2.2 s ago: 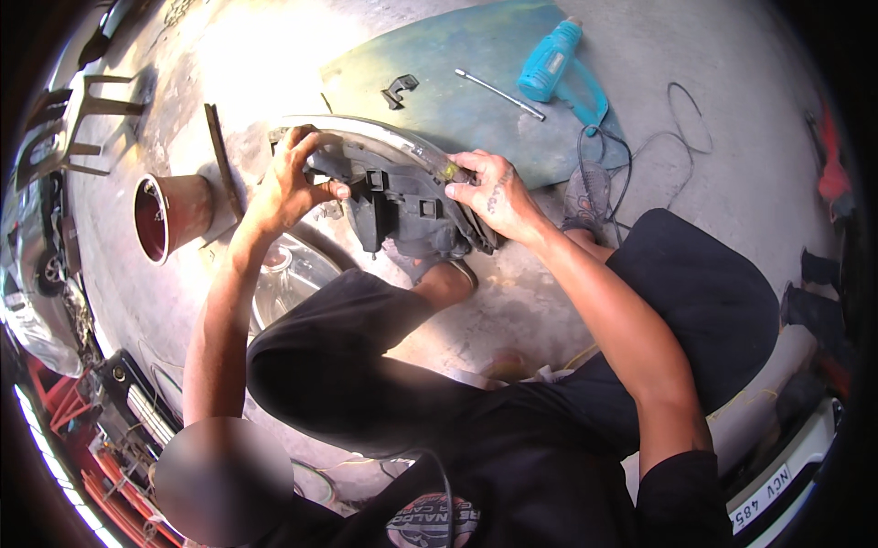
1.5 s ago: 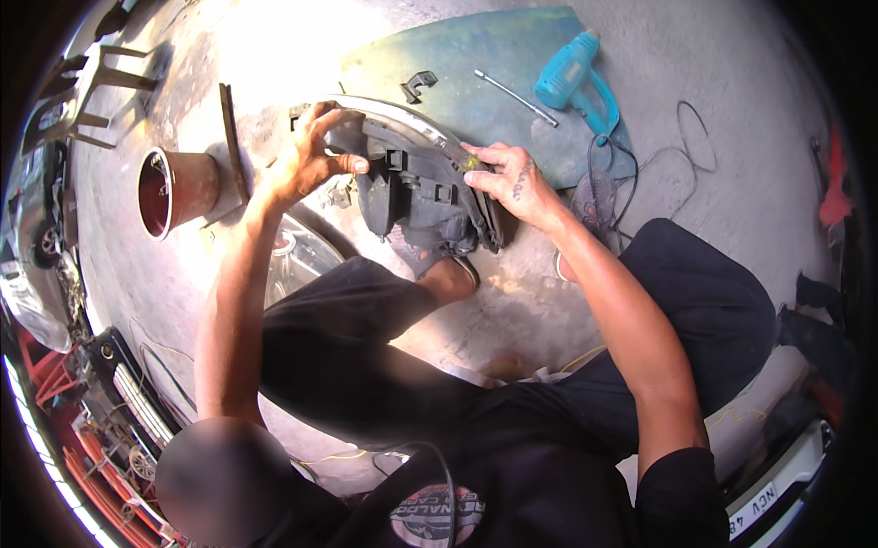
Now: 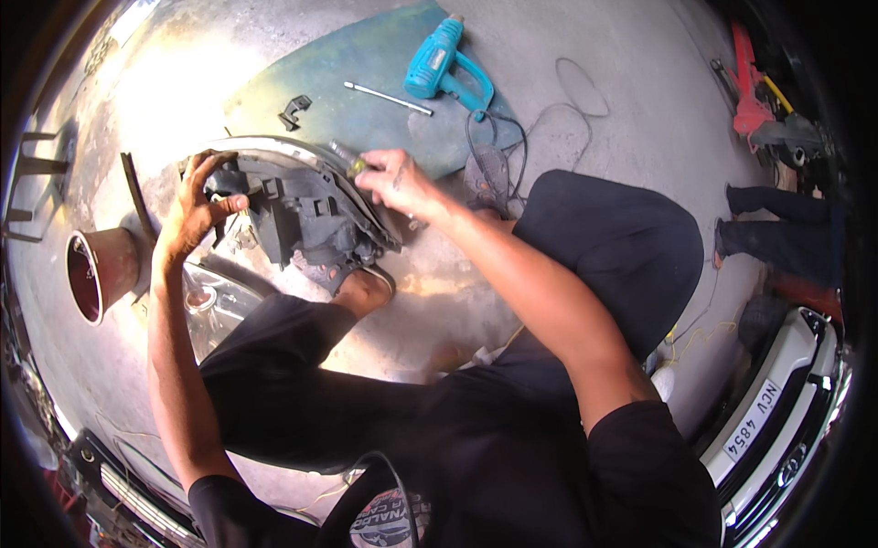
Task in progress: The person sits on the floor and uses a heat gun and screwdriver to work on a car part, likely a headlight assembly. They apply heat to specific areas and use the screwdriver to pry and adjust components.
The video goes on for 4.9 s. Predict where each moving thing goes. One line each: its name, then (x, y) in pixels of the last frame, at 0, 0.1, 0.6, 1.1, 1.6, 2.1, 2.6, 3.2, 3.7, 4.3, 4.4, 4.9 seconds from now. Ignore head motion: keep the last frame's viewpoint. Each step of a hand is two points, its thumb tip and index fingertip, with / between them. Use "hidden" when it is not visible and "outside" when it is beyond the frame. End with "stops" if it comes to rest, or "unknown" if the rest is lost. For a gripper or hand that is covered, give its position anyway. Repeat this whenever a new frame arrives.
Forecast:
headlight assembly with black housing: (295, 203) (301, 200) (309, 182) (301, 169) (332, 146) (343, 138) stops
metal ratchet wrench with yellow band: (376, 184) (393, 166) (379, 181) (378, 162) (412, 144) (440, 151) (450, 220) (460, 311) (485, 350) (453, 352) (457, 343) (454, 300)
left hand: (249, 199)/(234, 152) (247, 195)/(232, 149) (272, 164)/(246, 125) (267, 165)/(239, 115) (359, 332)/(349, 270) (373, 308)/(366, 256) (429, 343)/(422, 293) (427, 381)/(423, 354) (450, 394)/(436, 374) (439, 390)/(434, 370) (438, 389)/(434, 369) (407, 293)/(395, 271)
right hand: (362, 179)/(359, 167) (376, 166)/(375, 162) (360, 194)/(369, 144) (367, 180)/(374, 131) (403, 147)/(404, 131) (434, 136)/(434, 126) (456, 231)/(448, 222) (469, 279)/(460, 264) (487, 305)/(474, 281) (470, 316)/(452, 281) (471, 312)/(452, 281) (452, 276)/(441, 251)

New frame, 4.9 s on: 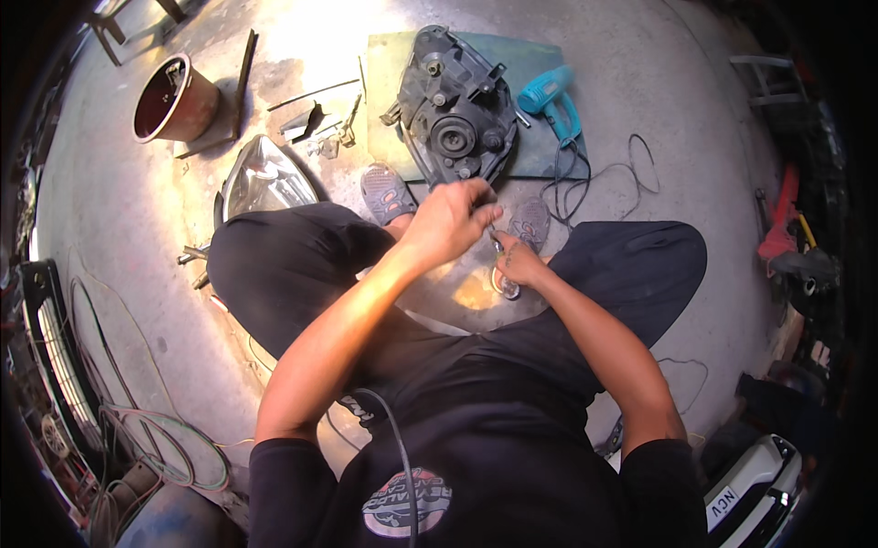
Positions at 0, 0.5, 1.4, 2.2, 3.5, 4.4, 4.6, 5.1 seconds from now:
headlight assembly with black housing: (454, 110) (452, 124) (434, 126) (465, 90) (489, 101) (487, 105) (488, 106) (478, 113)
metal ratchet wrench with yellow band: (502, 263) (489, 249) (473, 243) stops
left hand: (488, 211)/(479, 197) (416, 178)/(410, 184) (417, 169)/(396, 167) (499, 137)/(450, 124) (539, 148)/(492, 114) (532, 152)/(483, 117) (522, 145)/(471, 113) (497, 132)/(443, 109)
right hand: (496, 258)/(493, 235) (483, 258)/(484, 240) (481, 187)/(494, 169) (466, 54)/(478, 59) (510, 65)/(517, 71) (503, 70)/(514, 75) (498, 66)/(510, 75) (524, 160)/(525, 162)

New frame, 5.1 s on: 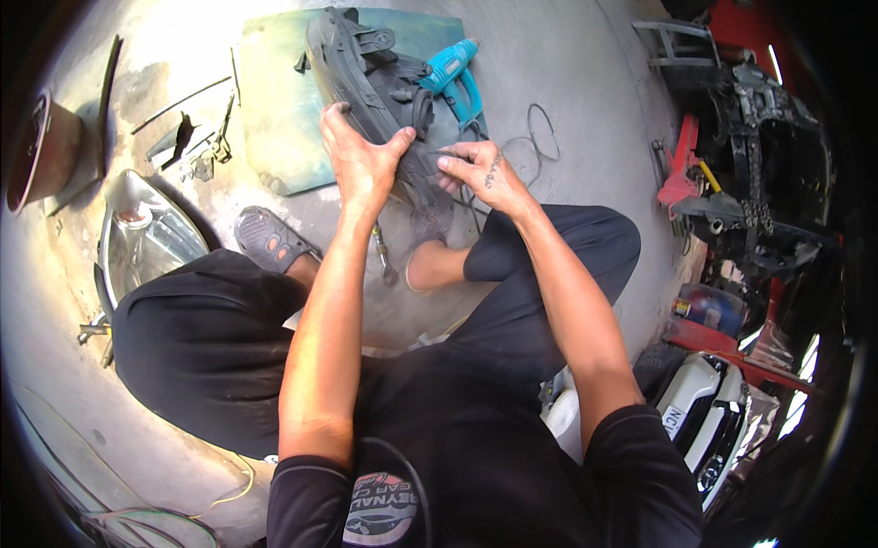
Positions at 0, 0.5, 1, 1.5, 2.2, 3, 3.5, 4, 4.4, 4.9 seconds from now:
headlight assembly with black housing: (377, 103) (370, 103) (322, 112) (322, 114) (303, 102) (300, 101) (297, 95) (301, 96) stops
left hand: (409, 131)/(342, 107) (395, 131)/(330, 108) (306, 144)/(279, 126) (287, 162)/(291, 160) (275, 181)/(295, 185) (288, 176)/(298, 181) (295, 176)/(307, 178) (304, 170)/(312, 182) (355, 196)/(348, 195) (198, 295)/(187, 269)
right hand: (441, 161)/(438, 159) (424, 160)/(420, 166) (384, 167)/(379, 162) (361, 177)/(377, 160) (334, 170)/(354, 165) (331, 161)/(340, 164) (328, 164)/(333, 163) (355, 161)/(353, 153) (425, 120)/(415, 104) (570, 535)/(572, 518)

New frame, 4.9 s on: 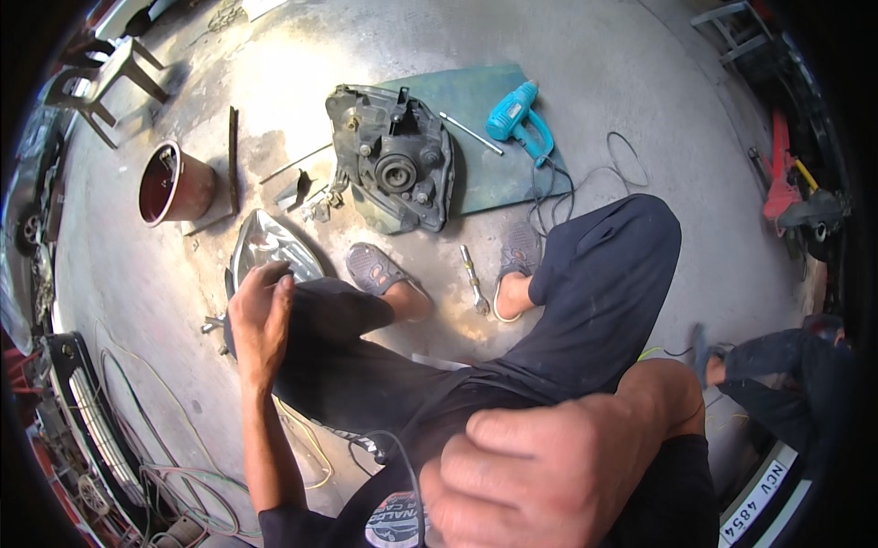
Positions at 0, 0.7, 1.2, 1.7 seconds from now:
left hand: (287, 277)/(284, 264) (261, 294)/(253, 276) (309, 284)/(309, 250) (302, 256)/(315, 237)
right hand: (477, 516)/(476, 489) (472, 319)/(475, 306) (609, 190)/(606, 177) (578, 184)/(568, 177)

